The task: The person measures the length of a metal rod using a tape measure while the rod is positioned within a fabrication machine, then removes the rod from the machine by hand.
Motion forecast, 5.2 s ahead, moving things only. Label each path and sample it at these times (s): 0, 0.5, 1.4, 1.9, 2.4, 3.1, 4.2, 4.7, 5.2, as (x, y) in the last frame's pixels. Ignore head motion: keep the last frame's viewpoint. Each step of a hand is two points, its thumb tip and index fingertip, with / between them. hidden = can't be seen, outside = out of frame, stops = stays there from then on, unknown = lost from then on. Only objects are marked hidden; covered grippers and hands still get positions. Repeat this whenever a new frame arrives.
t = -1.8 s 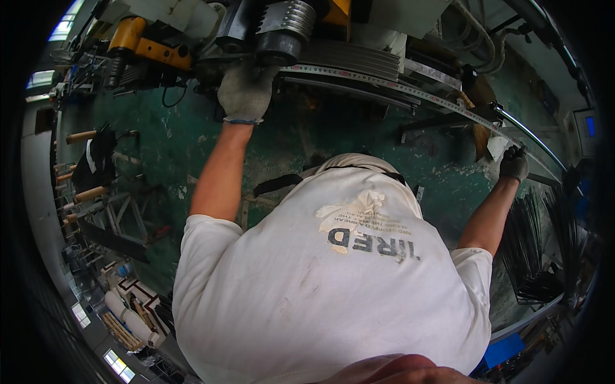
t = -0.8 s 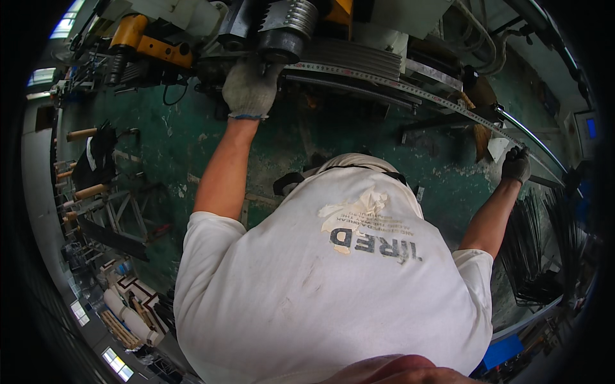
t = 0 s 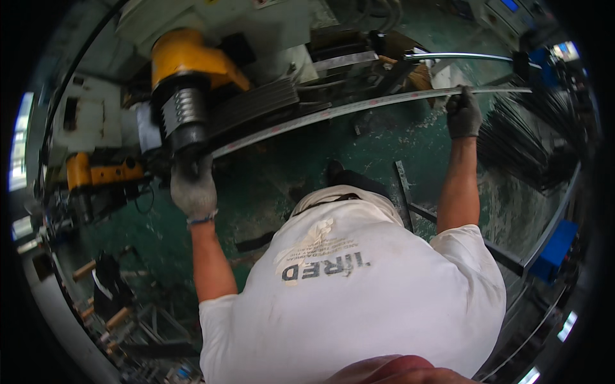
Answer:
green and black tape measure: (332, 113) (417, 133) (484, 98) (502, 79) (506, 83) (505, 83) (504, 87) (504, 90) (503, 97)
dark metal stop plate: (521, 65) (521, 65) (521, 65) (508, 67) (512, 65) (514, 65) (519, 65) stops
metal hex key: hidden hidden (529, 53) (498, 49) (496, 51) (493, 50) (503, 52) (513, 56) hidden
left hand: (209, 156)/(193, 153) (357, 167)/(348, 166) (491, 87)/(488, 89) (504, 65)/(500, 73) (505, 68)/(500, 71) (504, 72)/(502, 75) (505, 70)/(500, 74) (500, 74)/(497, 80) (509, 95)/(494, 89)
right hand: (465, 87)/(460, 90) (401, 153)/(396, 149) (536, 65)/(535, 61) (503, 59)/(499, 55) (500, 56)/(495, 55) (498, 57)/(493, 54) (510, 63)/(505, 56) (521, 61)/(515, 55) (508, 95)/(502, 93)

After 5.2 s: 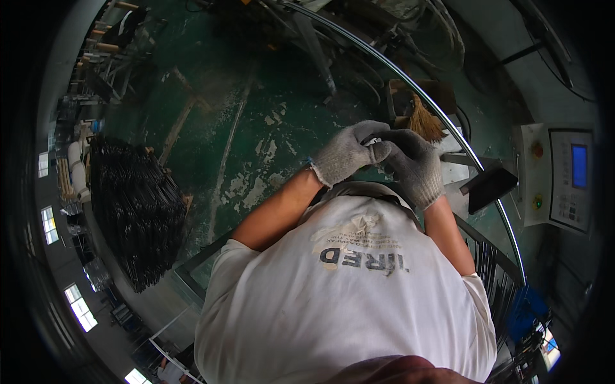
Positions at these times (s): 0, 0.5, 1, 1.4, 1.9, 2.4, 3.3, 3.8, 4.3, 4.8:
green and black tape measure: (377, 144) (272, 85) (228, 18) (226, 4) (225, 5) (245, 8) (251, 6) stops
left hand: (388, 152)/(385, 132) (270, 89)/(269, 92) (181, 40)/(179, 48) (196, 5)/(195, 7) outside outside outside stops
right hand: (384, 148)/(385, 142) (296, 68)/(302, 69) outside outside/(276, 2) (301, 29)/(297, 29) (356, 60)/(352, 56) (396, 85)/(390, 83) (399, 90)/(394, 90) (400, 92)/(390, 94) (403, 96)/(398, 95)

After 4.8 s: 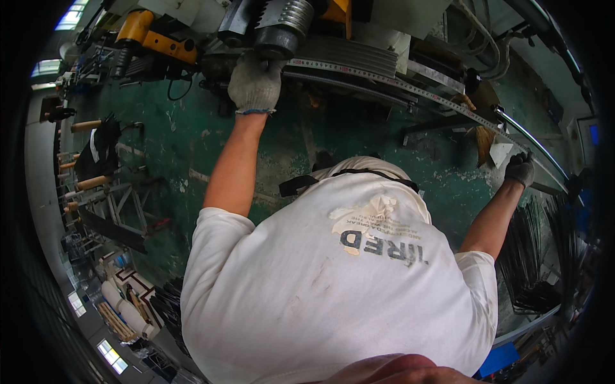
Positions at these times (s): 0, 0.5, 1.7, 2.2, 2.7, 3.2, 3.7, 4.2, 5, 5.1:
green and black tape measure: (399, 84) (400, 85) (467, 199) (514, 192) (549, 188) (549, 192) (551, 194) (551, 197) (515, 187) (510, 189)
metal hex key: hidden hidden hidden (585, 190) (577, 183) (579, 184) (576, 180) (573, 177) (571, 139) (571, 132)
left hand: (284, 59)/(260, 51) (285, 58)/(262, 55) (463, 187)/(450, 193) (525, 185)/(519, 191) (555, 186)/(552, 186) (558, 184)/(549, 183) (559, 188)/(552, 186) (558, 187)/(550, 188) (514, 171)/(516, 173) (508, 173)/(511, 175)
right hand: (531, 153)/(527, 151) (532, 152)/(527, 157) (490, 200)/(488, 194) (560, 227)/(558, 224) (583, 192)/(582, 182) (584, 181)/(577, 186) (580, 181)/(576, 181) (573, 177)/(570, 173) (578, 159)/(579, 154) (580, 153)/(580, 148)

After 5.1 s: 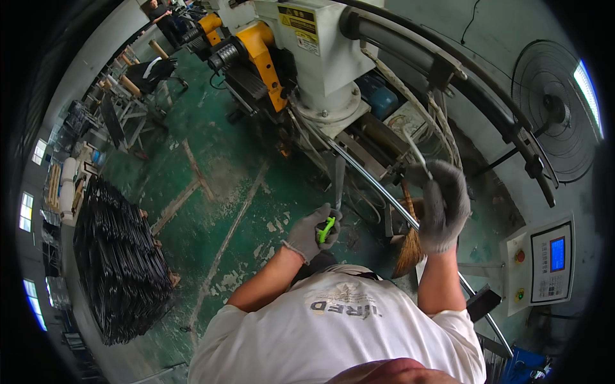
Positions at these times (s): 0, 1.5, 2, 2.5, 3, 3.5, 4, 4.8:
green and black tape measure: (326, 230) (248, 30) hidden hidden hidden hidden hidden hidden
left hand: (323, 206)/(336, 218) (208, 40)/(239, 37) (194, 96)/(206, 99) (162, 125)/(168, 129) (136, 151)/(140, 153) (116, 151)/(120, 151) (111, 147)/(114, 149) (143, 149)/(145, 152)
right hand: (432, 181)/(428, 169) (245, 38)/(244, 10) (379, 7)/(387, 3) (200, 14)/(203, 6) (165, 113)/(169, 112) (130, 139)/(136, 139) (132, 139)/(138, 135) (157, 180)/(163, 185)

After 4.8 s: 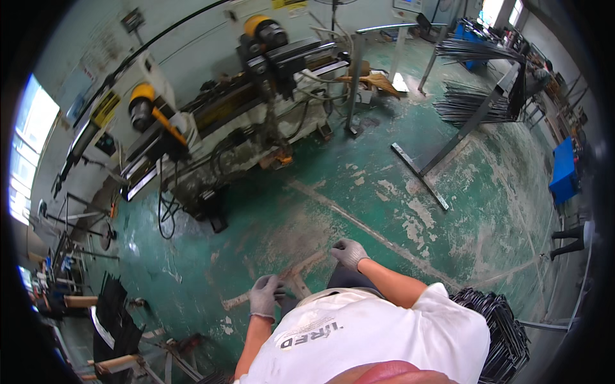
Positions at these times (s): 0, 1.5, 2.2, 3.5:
left hand: (273, 276)/(277, 279) (364, 40)/(359, 42) (367, 39)/(363, 42) (408, 222)/(402, 227)
right hand: (331, 252)/(335, 248) (512, 99)/(519, 93) (516, 101)/(520, 97) (375, 125)/(368, 123)

